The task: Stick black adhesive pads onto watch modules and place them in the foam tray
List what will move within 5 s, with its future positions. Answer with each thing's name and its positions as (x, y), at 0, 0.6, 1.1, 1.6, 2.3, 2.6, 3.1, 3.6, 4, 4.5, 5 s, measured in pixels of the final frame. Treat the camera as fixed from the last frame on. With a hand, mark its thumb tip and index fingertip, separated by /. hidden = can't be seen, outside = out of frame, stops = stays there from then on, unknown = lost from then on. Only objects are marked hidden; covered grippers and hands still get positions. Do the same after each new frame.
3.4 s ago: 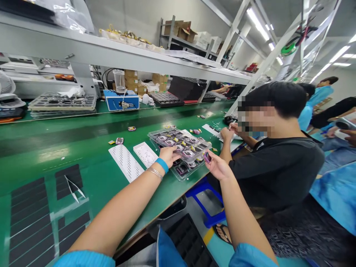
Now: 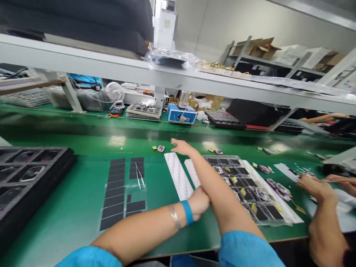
purple watch module with battery: (161, 148) (146, 168) (140, 175) (138, 182) (137, 176) (142, 179) (143, 180) (137, 172) (141, 178) (146, 188) (140, 178)
right hand: (173, 151)/(172, 144) (132, 171)/(130, 158) (135, 178)/(134, 177) (128, 184)/(128, 184) (172, 165)/(169, 165) (166, 164)/(165, 164) (135, 179)/(133, 180) (128, 187)/(131, 181) (136, 178)/(138, 171) (134, 178)/(132, 172) (130, 196)/(128, 197)

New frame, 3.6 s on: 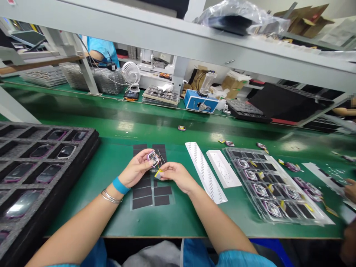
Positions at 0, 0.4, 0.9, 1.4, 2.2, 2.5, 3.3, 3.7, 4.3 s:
purple watch module with battery: (154, 158) (156, 164) (159, 175) (151, 166) (154, 172) (154, 174) (156, 173) (157, 173) (156, 166)
left hand: (154, 162)/(154, 152) (157, 167)/(159, 157) (163, 169)/(164, 167) (154, 161)/(153, 161) (161, 167)/(160, 164) (162, 169)/(162, 167) (162, 167)/(162, 165) (163, 172)/(164, 165) (160, 167)/(162, 157)
right hand: (160, 173)/(161, 168) (168, 165)/(168, 158) (163, 164)/(162, 159) (156, 181)/(155, 182) (159, 171)/(163, 173) (158, 174)/(161, 172) (160, 166)/(162, 161) (162, 164)/(160, 163) (158, 170)/(159, 161)

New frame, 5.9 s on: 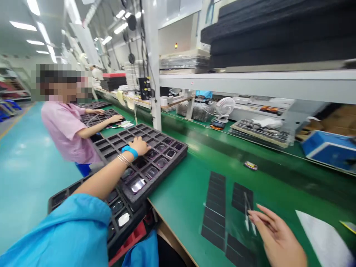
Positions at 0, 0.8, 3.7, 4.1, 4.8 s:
purple watch module with battery: (251, 165) (258, 165) hidden hidden hidden
purple watch module with battery: outside outside hidden (318, 203) (274, 220)
left hand: (151, 147)/(147, 144) (261, 167)/(261, 164) (131, 162)/(124, 154) (181, 185)/(185, 171) (251, 210)/(261, 216)
right hand: (253, 215)/(255, 206) (266, 213)/(259, 202) unknown

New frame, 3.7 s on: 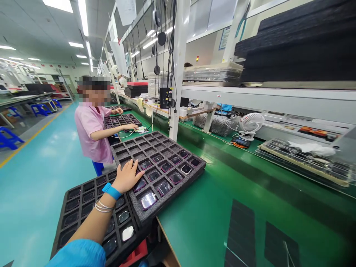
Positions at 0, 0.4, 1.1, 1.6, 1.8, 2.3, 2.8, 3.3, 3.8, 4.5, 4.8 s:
left hand: (141, 171)/(136, 161) (200, 221)/(207, 204) outside outside outside outside outside outside outside outside outside

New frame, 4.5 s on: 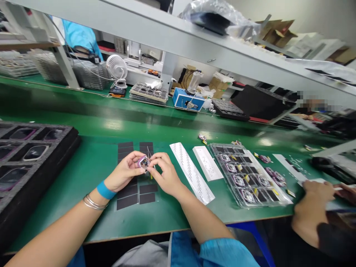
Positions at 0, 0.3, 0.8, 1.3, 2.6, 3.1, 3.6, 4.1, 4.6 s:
purple watch module with battery: (144, 163) (145, 163) (145, 163) (146, 164) (153, 182) (148, 177) (149, 177) (149, 178) (146, 175)
left hand: (146, 171)/(145, 157) (145, 167)/(146, 155) (146, 171)/(145, 157) (147, 171)/(146, 156) (154, 184)/(160, 174) (151, 172)/(152, 171) (151, 173)/(153, 171) (153, 173)/(154, 171) (153, 170)/(152, 167)
right hand: (148, 167)/(148, 168) (210, 152)/(208, 152) (153, 165)/(152, 166) (153, 164)/(151, 164) (159, 174)/(155, 167) (158, 182)/(155, 183) (158, 185)/(155, 184) (157, 183)/(156, 185) (154, 172)/(158, 173)

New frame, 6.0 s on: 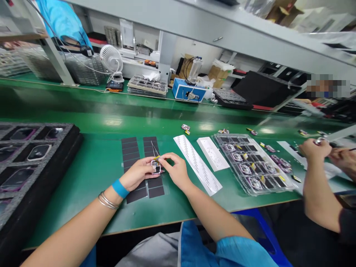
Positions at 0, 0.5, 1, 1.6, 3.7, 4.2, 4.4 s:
purple watch module with battery: (156, 167) (153, 162) (154, 162) (148, 155) hidden hidden hidden
purple watch module with battery: (185, 128) (185, 128) (185, 128) (185, 128) (181, 131) (155, 146) (149, 149)
left hand: (161, 168)/(163, 160) (154, 161)/(158, 154) (159, 164)/(160, 157) (150, 155)/(151, 148) unknown
right hand: (161, 159)/(160, 160) (157, 167)/(153, 169) (154, 168)/(154, 154) (167, 134)/(169, 127) (179, 133)/(181, 130) (154, 154)/(157, 146) (148, 162)/(151, 150)

